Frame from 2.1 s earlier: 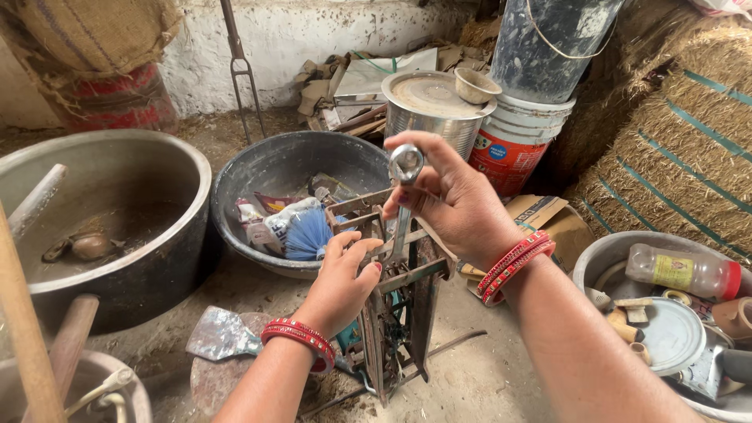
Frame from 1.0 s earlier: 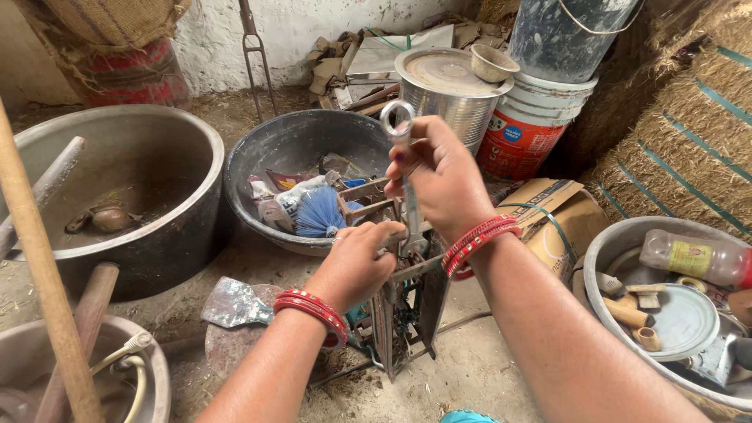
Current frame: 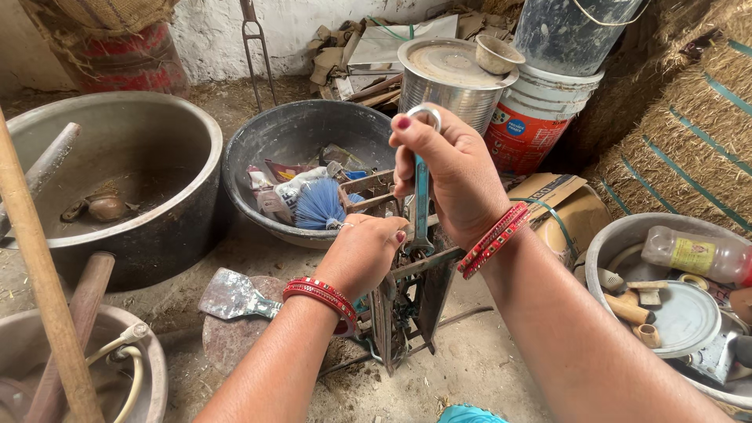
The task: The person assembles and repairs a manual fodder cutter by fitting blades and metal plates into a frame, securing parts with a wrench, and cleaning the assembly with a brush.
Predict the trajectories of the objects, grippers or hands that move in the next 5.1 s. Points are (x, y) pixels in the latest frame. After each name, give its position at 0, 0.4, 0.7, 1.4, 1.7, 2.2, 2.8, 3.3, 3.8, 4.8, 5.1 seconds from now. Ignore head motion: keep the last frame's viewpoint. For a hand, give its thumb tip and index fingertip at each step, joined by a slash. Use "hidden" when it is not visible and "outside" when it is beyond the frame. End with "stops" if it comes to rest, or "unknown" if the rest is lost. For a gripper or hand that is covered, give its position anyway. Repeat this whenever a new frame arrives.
silver combination wrench: (422, 188) (453, 204) (451, 202) (453, 200) (471, 174) (488, 163) (480, 131) (486, 214) (508, 231) (549, 221) (506, 261)
rusty metal cutter frame: (403, 270) (405, 266) (404, 263) (405, 263) (408, 261) (411, 256) (410, 260) (405, 265) (407, 277) (441, 250) (421, 261)
left hand: (400, 233)/(400, 241) (396, 235)/(418, 214) (389, 232)/(413, 212) (390, 228)/(409, 214) (392, 230)/(409, 214) (396, 220)/(397, 195) (384, 219)/(375, 194) (378, 232)/(369, 194) (362, 200)/(343, 202) (426, 181)/(420, 176) (391, 210)/(391, 207)
right hand: (405, 118)/(402, 137) (488, 94)/(486, 125) (484, 102)/(483, 128) (491, 103)/(486, 139) (528, 70)/(525, 101) (560, 59)/(552, 107) (463, 61)/(474, 87) (402, 207)/(405, 192) (404, 232)/(412, 203) (459, 214)/(467, 207) (424, 246)/(440, 231)

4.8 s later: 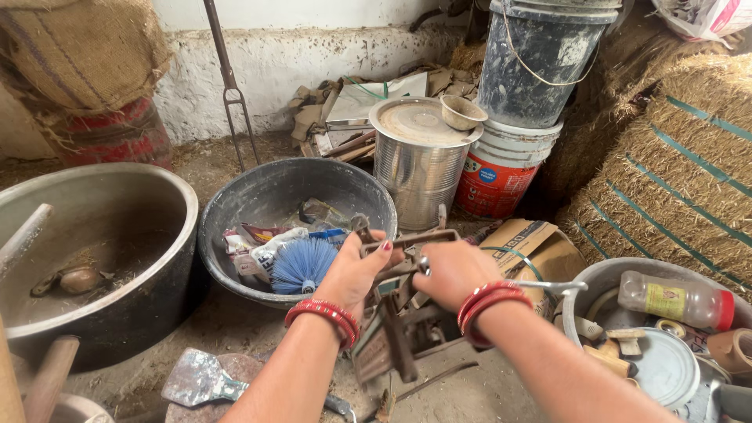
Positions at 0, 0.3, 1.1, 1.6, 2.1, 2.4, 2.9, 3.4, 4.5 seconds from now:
silver combination wrench: (508, 282) (471, 323) (463, 310) (486, 292) (472, 286) (485, 288) (467, 295) (453, 296) (462, 298)
rusty metal cutter frame: (405, 315) (388, 326) (401, 330) (400, 330) (401, 326) (401, 328) (395, 328) (387, 328) (383, 308)
left hand: (387, 245)/(383, 239) (356, 273)/(358, 269) (379, 270)/(386, 264) (379, 268)/(379, 271) (373, 277)/(384, 270) (368, 276)/(375, 269) (344, 272)/(338, 242) (350, 280)/(342, 267) (344, 272)/(337, 250)
right hand: (421, 278)/(430, 268) (389, 311)/(405, 293) (395, 302)/(407, 294) (413, 277)/(414, 259) (413, 275)/(412, 259) (415, 271)/(414, 265) (381, 285)/(391, 263) (388, 281)/(394, 261) (391, 284)/(387, 273)

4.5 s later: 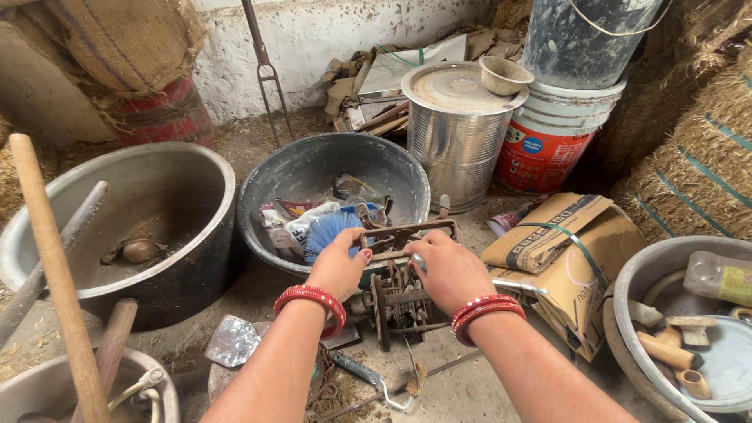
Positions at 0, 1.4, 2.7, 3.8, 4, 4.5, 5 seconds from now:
silver combination wrench: (488, 280) (430, 299) (318, 309) (260, 355) stops
rusty metal cutter frame: (408, 288) (384, 260) (372, 267) (372, 267) (372, 267) (372, 267) (407, 269)
paint-stained scraper with green handle: (249, 347) (264, 342) (209, 292) (191, 298) (188, 293) (290, 207) (460, 180)
left hand: (368, 252)/(362, 230) (308, 369)/(318, 335) (246, 261)/(237, 233) (240, 266)/(229, 244) (243, 261)/(228, 237) (304, 197)/(295, 182) (378, 234)/(352, 205)
right hand: (414, 265)/(410, 254) (369, 271)/(370, 249) (286, 325)/(297, 317) (320, 346)/(301, 337) (293, 328)/(288, 293) (321, 218)/(321, 198) (502, 167)/(505, 163)

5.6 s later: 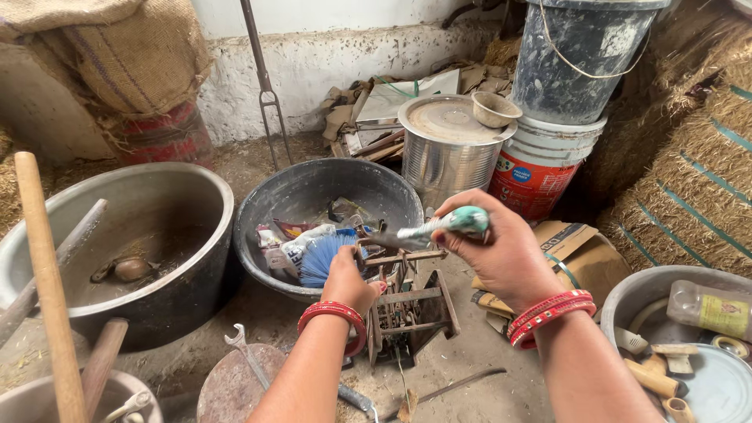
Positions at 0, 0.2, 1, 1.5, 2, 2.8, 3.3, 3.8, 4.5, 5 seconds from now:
paint-stained scraper with green handle: (421, 235) (409, 245) (392, 252) (388, 264) (396, 251) (406, 241) (420, 233) (414, 240) (418, 241) (410, 244)
left hand: (383, 286)/(354, 252) (383, 297)/(352, 257) (383, 306)/(347, 253) (382, 310)/(347, 259) (384, 312)/(347, 262) (388, 314)/(350, 263) stops
right hand: (433, 237)/(441, 218) (417, 255)/(420, 234) (402, 263)/(398, 242) (398, 271)/(398, 249) (399, 247)/(403, 238) (415, 222)/(435, 203) (427, 213)/(447, 192) (416, 221)/(439, 203) (432, 223)/(447, 202) (416, 240)/(424, 212)

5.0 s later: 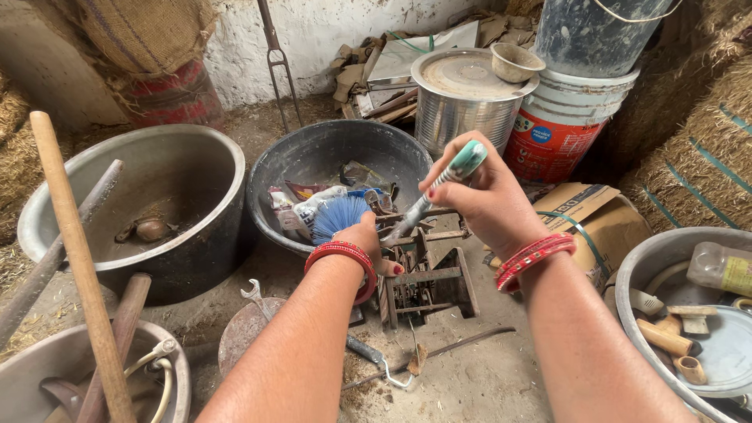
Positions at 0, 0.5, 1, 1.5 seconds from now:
paint-stained scraper with green handle: (429, 197) (441, 204) (423, 202) (413, 206)
right hand: (435, 193)/(444, 163) (446, 189)/(455, 159) (422, 201)/(425, 172) (406, 206)/(404, 175)

